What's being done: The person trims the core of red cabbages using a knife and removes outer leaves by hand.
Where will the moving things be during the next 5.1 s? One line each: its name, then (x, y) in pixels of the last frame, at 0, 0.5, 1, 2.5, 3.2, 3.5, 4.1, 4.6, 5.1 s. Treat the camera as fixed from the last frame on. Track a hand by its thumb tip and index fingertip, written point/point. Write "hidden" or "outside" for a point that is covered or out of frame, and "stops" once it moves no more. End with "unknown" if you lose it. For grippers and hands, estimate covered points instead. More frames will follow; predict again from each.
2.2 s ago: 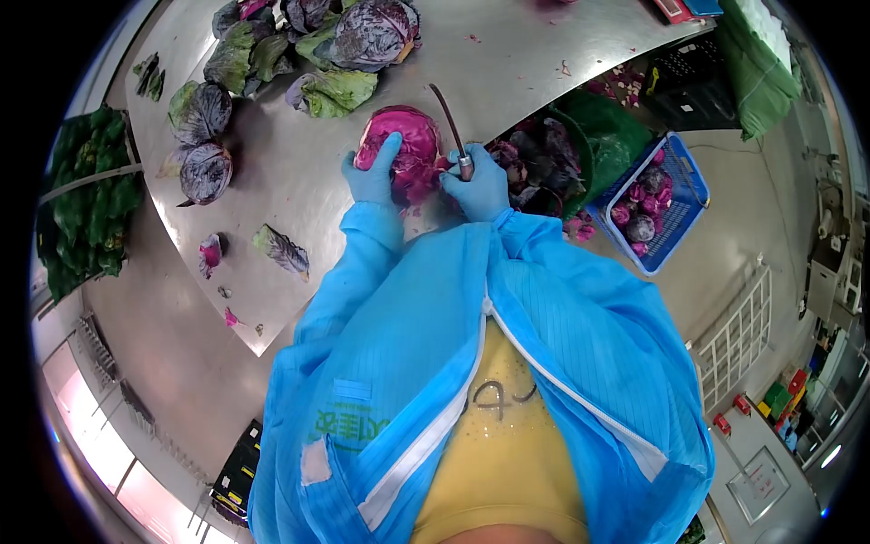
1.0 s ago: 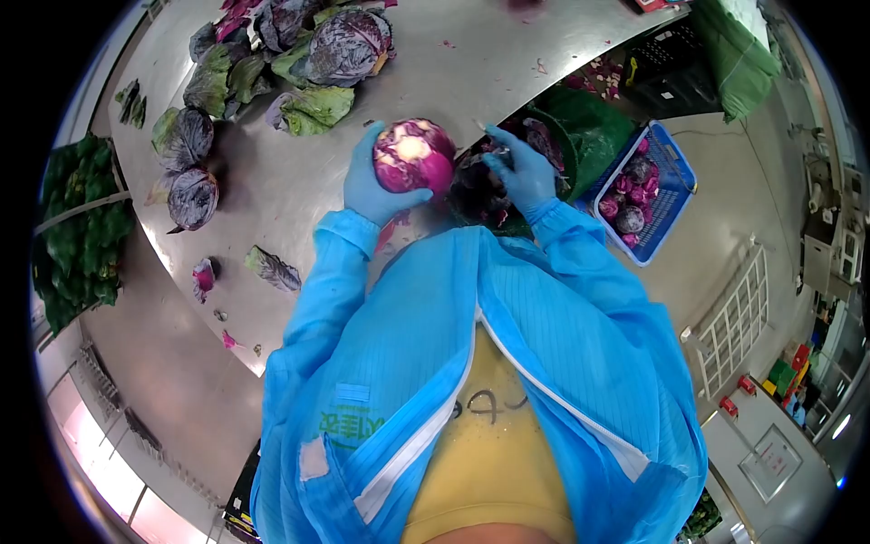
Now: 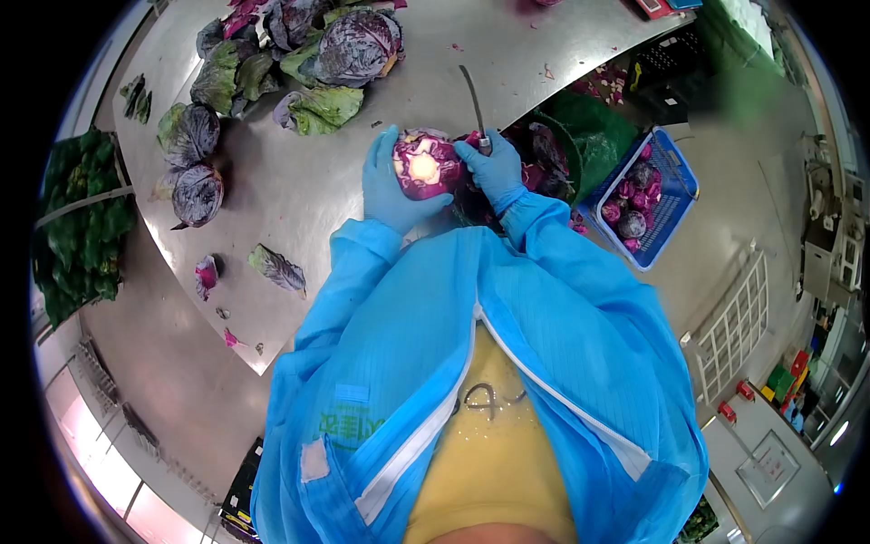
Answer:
curved knife: (480, 120) hidden hidden hidden (513, 108) (453, 140) hidden hidden (488, 138)
left hand: (446, 198)/(394, 131) (427, 212)/(389, 134) (455, 198)/(393, 136) (453, 200)/(408, 132) (427, 217)/(378, 155) (430, 214)/(384, 151) (447, 195)/(380, 147) (450, 189)/(390, 122) (456, 190)/(394, 138)
right hand: (458, 146)/(468, 141) (461, 144)/(462, 137) (453, 154)/(458, 139) (465, 122)/(464, 102) (502, 132)/(519, 121) (432, 159)/(447, 143) (466, 166)/(478, 133) (457, 171)/(465, 135) (474, 142)/(484, 130)

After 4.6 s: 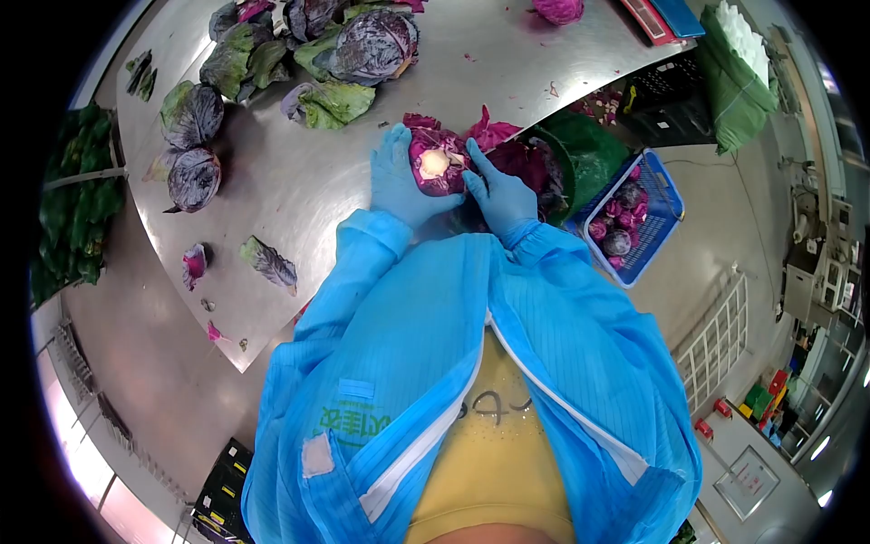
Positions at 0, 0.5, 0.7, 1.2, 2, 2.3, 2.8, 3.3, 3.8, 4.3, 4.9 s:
red cabbage with trimmed stem: (438, 163) (440, 167) (437, 169) (425, 173) (417, 169) (421, 169) (427, 166) (427, 166) (422, 172) (421, 178) (432, 175)
curved knife: hidden (495, 149) (473, 156) (516, 126) (523, 143) (468, 169) (461, 137) (450, 145) (448, 140) (423, 134) (503, 128)
left hand: (455, 195)/(404, 123) (461, 196)/(405, 140) (455, 200)/(405, 138) (449, 202)/(389, 148) (444, 195)/(378, 150) (450, 203)/(376, 143) (438, 204)/(408, 130) (430, 207)/(395, 120) (407, 206)/(422, 130) (403, 211)/(424, 140) (409, 210)/(435, 134)
right hand: (464, 177)/(473, 144) (483, 151)/(490, 140) (446, 164)/(466, 143) (488, 153)/(515, 134) (505, 171)/(514, 168) (447, 187)/(453, 151) (460, 182)/(465, 163) (440, 178)/(442, 132) (435, 180)/(438, 139) (434, 186)/(441, 155) (486, 166)/(491, 152)

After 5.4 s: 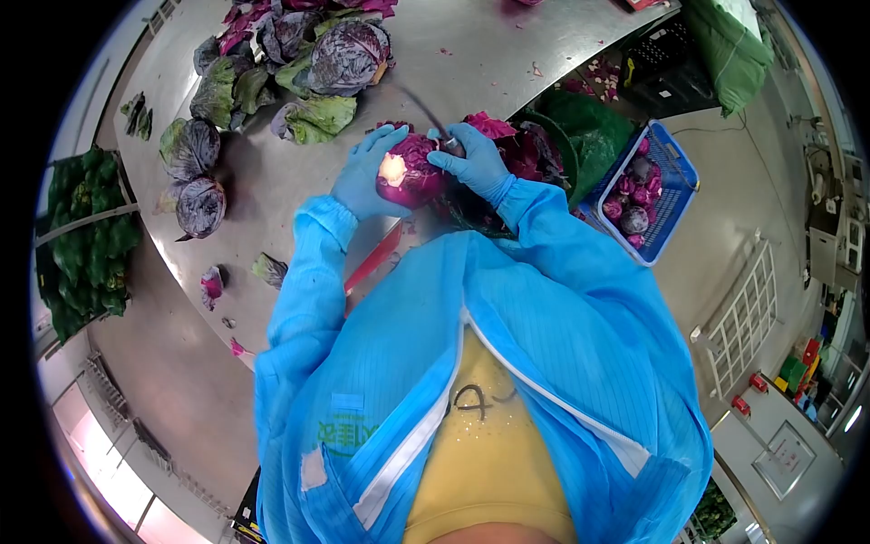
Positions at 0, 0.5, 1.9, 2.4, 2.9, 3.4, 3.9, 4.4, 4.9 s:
red cabbage with trimmed stem: (412, 170) (413, 156) (443, 140) (446, 143) (424, 173) (409, 173) (394, 176) (405, 171) (414, 173)
curved knife: (435, 122) (453, 126) hidden (483, 129) (509, 123) (522, 129) (542, 130) (463, 150) (467, 126)
left hand: (404, 210)/(405, 131) (421, 196)/(386, 125) (460, 175)/(415, 108) (465, 178)/(412, 114) (438, 213)/(392, 136) (412, 176)/(355, 152) (374, 181)/(365, 168) (397, 179)/(379, 160) (411, 182)/(384, 152)
right hand: (428, 161)/(437, 131) (437, 163)/(446, 128) (466, 150)/(473, 126) (474, 132)/(484, 124) (493, 141)/(500, 149) (494, 147)/(498, 151) (513, 143)/(539, 138) (433, 168)/(463, 151) (475, 146)/(482, 139)

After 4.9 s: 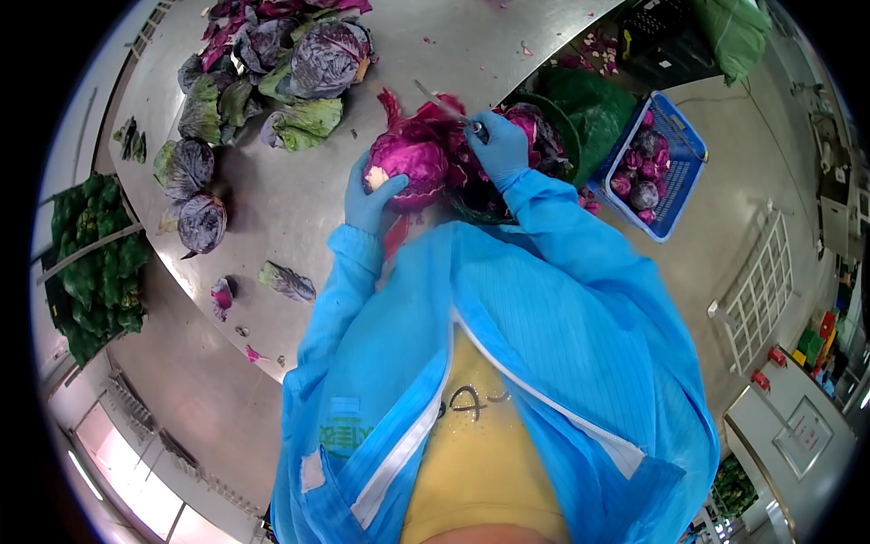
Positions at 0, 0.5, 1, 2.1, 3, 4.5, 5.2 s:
curved knife: (457, 114) (526, 130) (414, 128) (429, 112) (425, 119) (408, 118) (482, 115)
left hand: (403, 179)/(374, 150) (389, 198)/(371, 152) (411, 210)/(384, 144) (430, 201)/(410, 144) (433, 201)/(424, 147) (409, 189)/(362, 149) (395, 179)/(355, 152)
right hand: (467, 134)/(473, 126) (515, 148)/(527, 145) (429, 156)/(424, 120) (422, 145)/(433, 133) (436, 138)/(444, 132) (417, 169)/(420, 139) (469, 146)/(485, 119)

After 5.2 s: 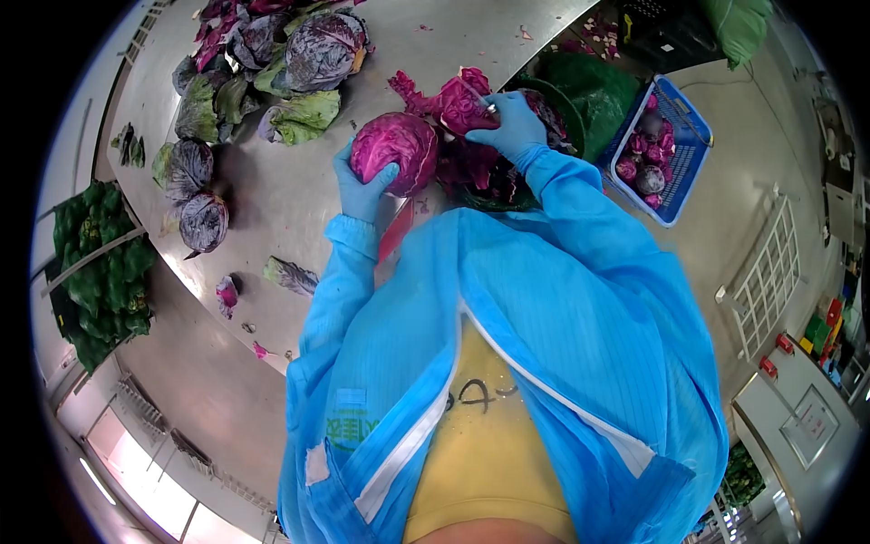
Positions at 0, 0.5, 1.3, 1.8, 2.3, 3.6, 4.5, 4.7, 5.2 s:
red cabbage with trimmed stem: (394, 154) (394, 160) (399, 158) (407, 152) (410, 153) (400, 134) (412, 118) (414, 124) (406, 140)
curved knife: (483, 101) (427, 143) (407, 140) (448, 136) (401, 150) (425, 114) (408, 80) (405, 81) (407, 102)
left hand: (397, 168)/(354, 143) (379, 154)/(369, 144) (395, 132)/(390, 145) (389, 128)/(393, 151) (389, 123)/(397, 140) (409, 171)/(359, 99) (420, 164)/(381, 92) (418, 169)/(378, 96) (408, 178)/(379, 104)
right hand: (471, 133)/(486, 105) (417, 178)/(407, 137) (424, 171)/(431, 147) (434, 165)/(430, 127) (423, 171)/(416, 144) (420, 139)/(399, 112) (411, 124)/(411, 79) (417, 124)/(419, 81) (402, 120)/(405, 101)

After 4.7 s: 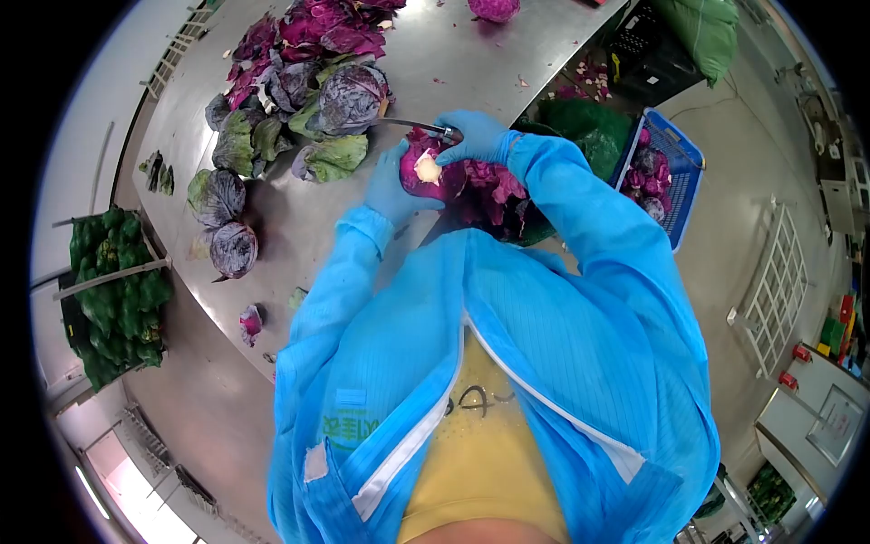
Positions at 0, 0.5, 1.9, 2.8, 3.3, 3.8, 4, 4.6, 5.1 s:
red cabbage with trimmed stem: (434, 165) (426, 179) (424, 180) (420, 185) (418, 183) (416, 187) (416, 185) (379, 180) (379, 197)
curved knife: (426, 126) (428, 145) (411, 155) (384, 173) (463, 123) (457, 167) (459, 141) (438, 150) (523, 172)
left hand: (438, 205)/(402, 140) (429, 213)/(403, 148) (431, 211)/(409, 153) (428, 219)/(407, 156) (425, 217)/(389, 158) (427, 225)/(391, 168) (427, 220)/(385, 167) (370, 193)/(356, 184) (359, 212)/(364, 199)
right hand: (437, 163)/(436, 127) (424, 160)/(425, 145) (437, 152)/(435, 147) (413, 173)/(409, 156) (447, 128)/(458, 112) (448, 170)/(450, 158) (463, 166)/(470, 155) (420, 157)/(418, 156) (508, 172)/(520, 163)

